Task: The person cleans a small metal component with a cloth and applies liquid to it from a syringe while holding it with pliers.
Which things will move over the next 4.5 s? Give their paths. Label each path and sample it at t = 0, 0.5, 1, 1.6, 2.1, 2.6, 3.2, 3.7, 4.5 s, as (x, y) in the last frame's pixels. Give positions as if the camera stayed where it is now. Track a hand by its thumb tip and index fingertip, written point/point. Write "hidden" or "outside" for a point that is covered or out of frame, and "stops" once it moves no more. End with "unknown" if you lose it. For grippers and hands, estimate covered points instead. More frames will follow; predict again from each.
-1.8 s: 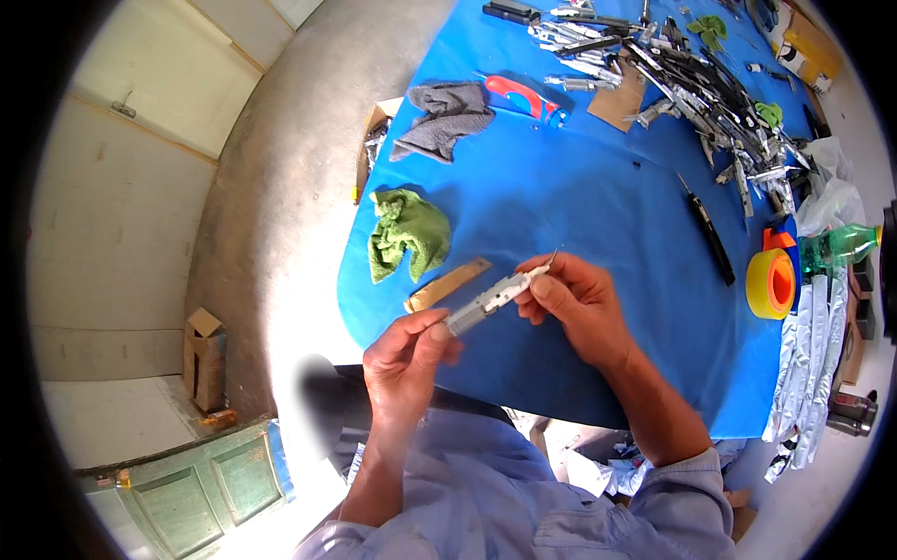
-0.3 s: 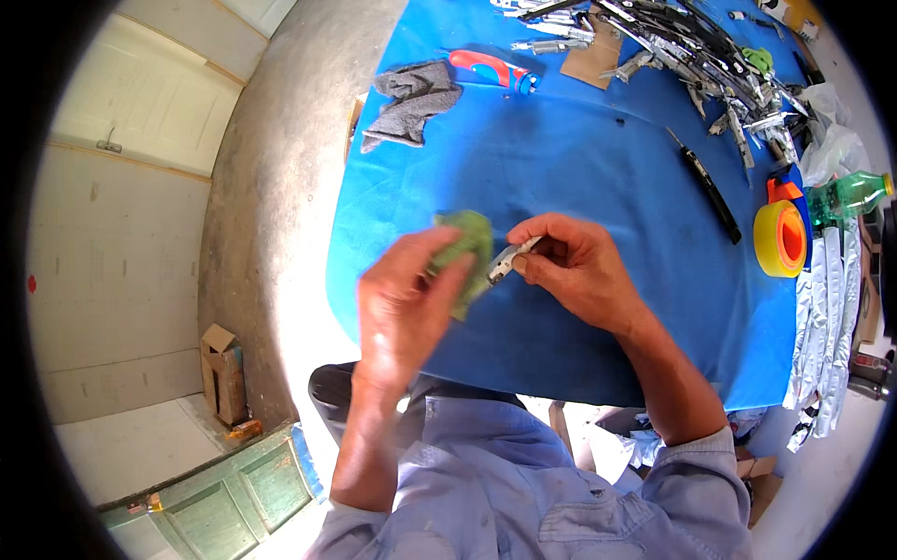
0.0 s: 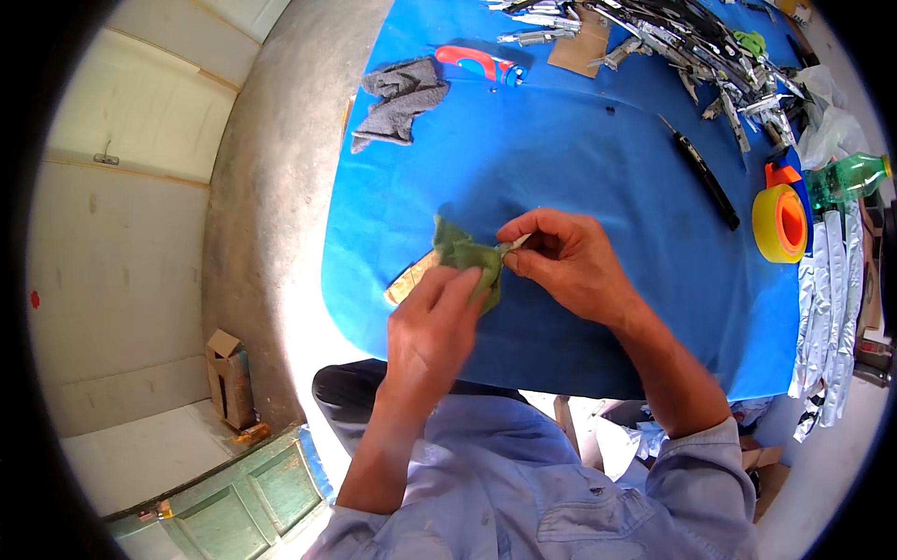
green cloth: (468, 262) (457, 274) (439, 287) (445, 255) (469, 285) (359, 392) (305, 394) (268, 404) (292, 429)
silver metal component with thin tip: (507, 248) (494, 254) (480, 269) (500, 251) (441, 289) (374, 333) (324, 313) (331, 354) (349, 428)
left hand: (474, 292)/(475, 273) (464, 309)/(464, 285) (443, 322)/(446, 300) (461, 311)/(463, 273) (489, 312)/(475, 276) (379, 395)/(363, 365) (320, 398)/(331, 384) (279, 399)/(272, 378) (307, 421)/(291, 415)
right hand: (509, 255)/(501, 244) (505, 253)/(500, 239) (502, 251)/(499, 238) (516, 242)/(516, 233) (548, 205)/(549, 208) (354, 315)/(364, 309) (294, 299)/(304, 295) (315, 352)/(321, 345) (299, 375)/(305, 382)

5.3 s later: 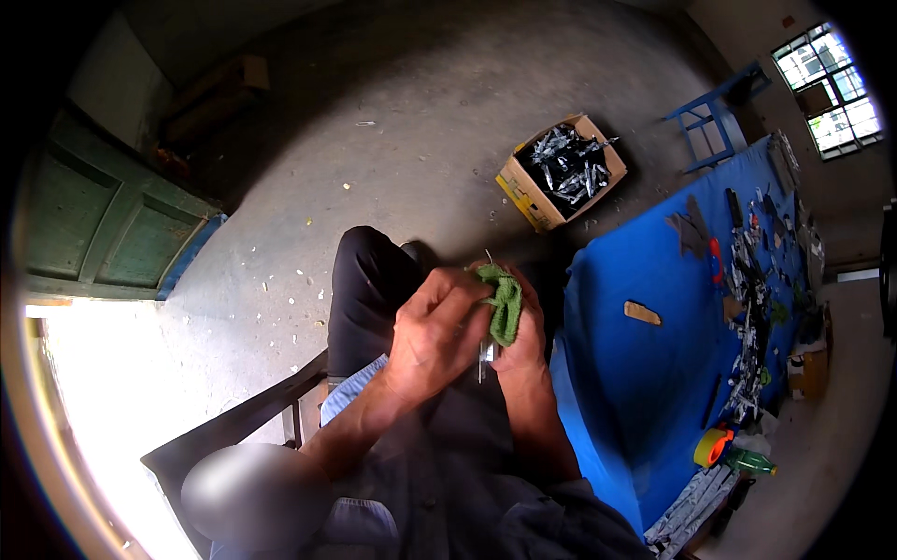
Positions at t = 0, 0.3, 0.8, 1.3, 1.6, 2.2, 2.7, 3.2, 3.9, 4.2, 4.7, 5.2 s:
green cloth: (502, 301) (500, 331) (497, 306) (498, 343) (486, 339) (516, 376) (540, 382) (576, 378) (593, 415) (573, 432) (579, 392) (597, 334)
silver metal component with thin tip: (488, 344) (496, 298) (496, 346) (512, 324) (523, 331) (533, 338) (556, 355) (567, 400) (589, 435) (608, 416) (607, 364) (612, 348)
left hand: (480, 312)/(484, 298) (488, 362)/(492, 342) (476, 313)/(479, 296) (479, 366)/(487, 348) (472, 357)/(472, 343) (502, 384)/(504, 373) (528, 400)/(535, 391) (568, 373)/(576, 364) (585, 415)/(596, 406) (559, 438)/(568, 429) (580, 400)/(588, 371) (599, 347)/(601, 328)
right hand: (510, 272)/(484, 268) (510, 272)/(487, 281) (516, 273)/(492, 274) (533, 272)/(514, 289) (549, 266)/(528, 281) (548, 281)/(534, 283) (577, 315)/(565, 316) (607, 347)/(588, 350) (630, 386)/(615, 397) (638, 377)/(626, 387) (636, 328)/(614, 318) (627, 331)/(612, 328)

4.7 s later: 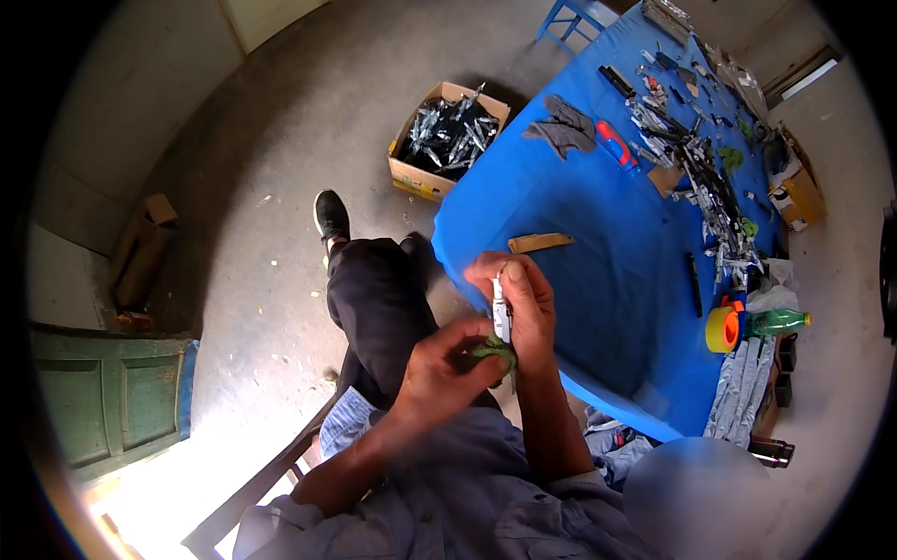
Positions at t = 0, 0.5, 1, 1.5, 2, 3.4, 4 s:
green cloth: (495, 354) (477, 291) (522, 285) (543, 243) (528, 288) (520, 286) (521, 282)
silver metal component with thin tip: (500, 316) (509, 295) (551, 255) (544, 267) (541, 260) (534, 264) (530, 262)
left hand: (499, 363)/(494, 329) (486, 302)/(479, 282) (538, 321)/(538, 301) (539, 258)/(539, 238) (529, 313)/(535, 300) (518, 317)/(524, 307) (523, 310)/(526, 301)
right hand: (512, 265)/(486, 266) (517, 270)/(500, 275) (562, 233)/(536, 240) (550, 232)/(534, 237) (545, 232)/(530, 241) (538, 228)/(524, 240) (530, 232)/(522, 241)

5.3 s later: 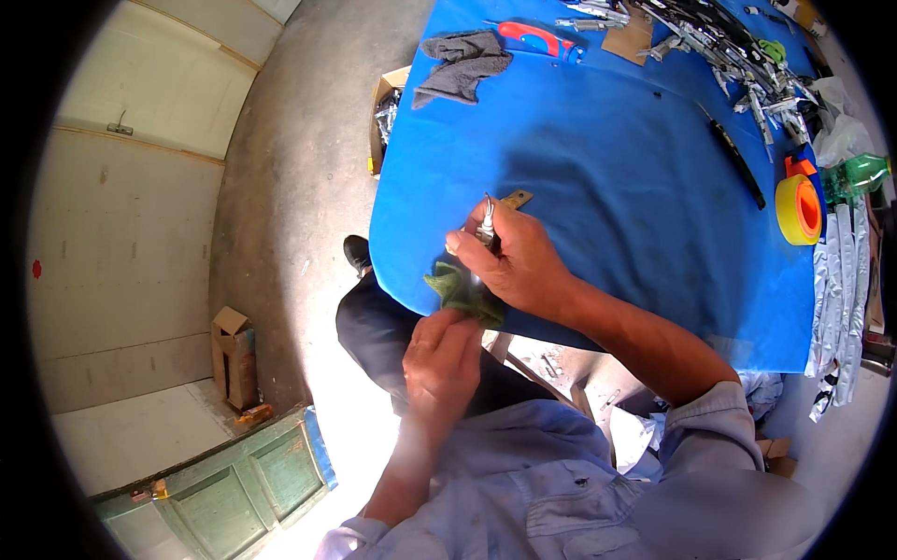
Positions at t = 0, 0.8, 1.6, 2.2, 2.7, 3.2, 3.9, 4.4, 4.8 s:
green cloth: (461, 293) (456, 301) (454, 303) (431, 285) (386, 349) (348, 367) (352, 356) (378, 355) (358, 356)
silver metal component with thin tip: (484, 238) (480, 239) (485, 242) (476, 221) (415, 358) (393, 361) (396, 364) (410, 367) (401, 365)
left hand: (468, 326)/(467, 320) (461, 336)/(461, 329) (454, 330)/(448, 324) (423, 304)/(415, 301) (382, 362)/(371, 355) (350, 376)/(344, 369) (339, 365)/(336, 361) (380, 368)/(372, 363) (360, 374)/(350, 368)
right hand: (451, 240)/(471, 241) (450, 244)/(471, 243) (481, 200)/(484, 217) (495, 218)/(485, 202) (402, 369)/(393, 347) (405, 376)/(403, 349) (412, 377)/(406, 360) stops

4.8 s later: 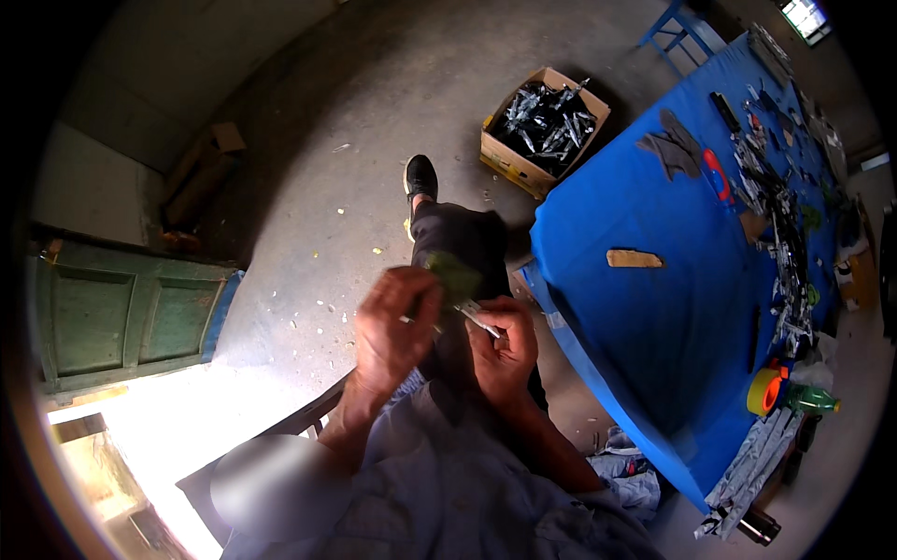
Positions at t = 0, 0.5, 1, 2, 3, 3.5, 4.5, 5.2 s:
green cloth: (451, 277) (456, 277) (466, 286) (446, 265) (480, 296) (470, 285) (474, 280) (451, 254)
silver metal component with thin tip: (472, 312) (470, 305) (468, 304) (463, 301) (440, 286) (480, 313) (451, 272) (472, 294)
left hand: (434, 295)/(435, 283) (433, 284)/(435, 274) (468, 310)/(474, 303) (425, 271)/(427, 264) (484, 325)/(490, 317) (457, 294)/(458, 287) (464, 304)/(462, 292) (450, 280)/(453, 273)
right hand: (470, 324)/(480, 316) (472, 323)/(489, 306) (474, 322)/(494, 298) (469, 322)/(490, 299) (471, 322)/(495, 297) (469, 322)/(493, 295) (485, 305)/(487, 302) (484, 310)/(482, 310)

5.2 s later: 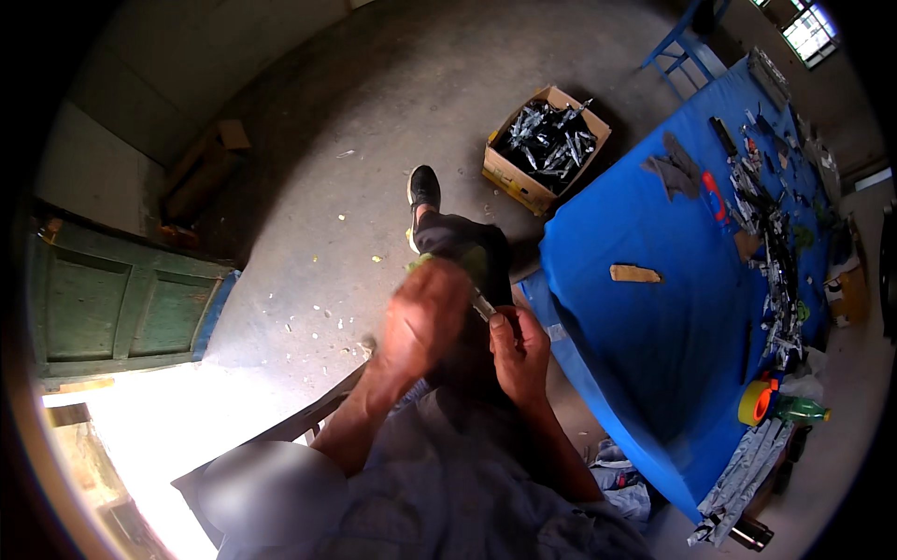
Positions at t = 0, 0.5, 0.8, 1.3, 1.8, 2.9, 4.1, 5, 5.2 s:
green cloth: (464, 262) (395, 249) (376, 281) (375, 270) (513, 201) (606, 211) (611, 215) stops
silver metal component with thin tip: (479, 302) (478, 299) (535, 185) hidden hidden hidden hidden hidden hidden
silver metal component with dark end: hidden hidden hidden hidden hidden hidden (717, 314) (667, 322) (666, 319)
left hand: (462, 287)/(465, 280) (381, 247)/(379, 244) (364, 270)/(363, 271) (360, 257)/(359, 261) (500, 178)/(493, 187) (598, 203)/(595, 202) (602, 204)/(597, 200) (609, 204)/(602, 201) (609, 203)/(602, 201)
right hand: (491, 318)/(489, 319) (500, 319)/(494, 316) (560, 198)/(565, 190) (615, 297)/(621, 284) (653, 344)/(652, 343) (697, 314)/(695, 313) (699, 340)/(700, 331) (664, 350)/(679, 340) (662, 348)/(676, 339)

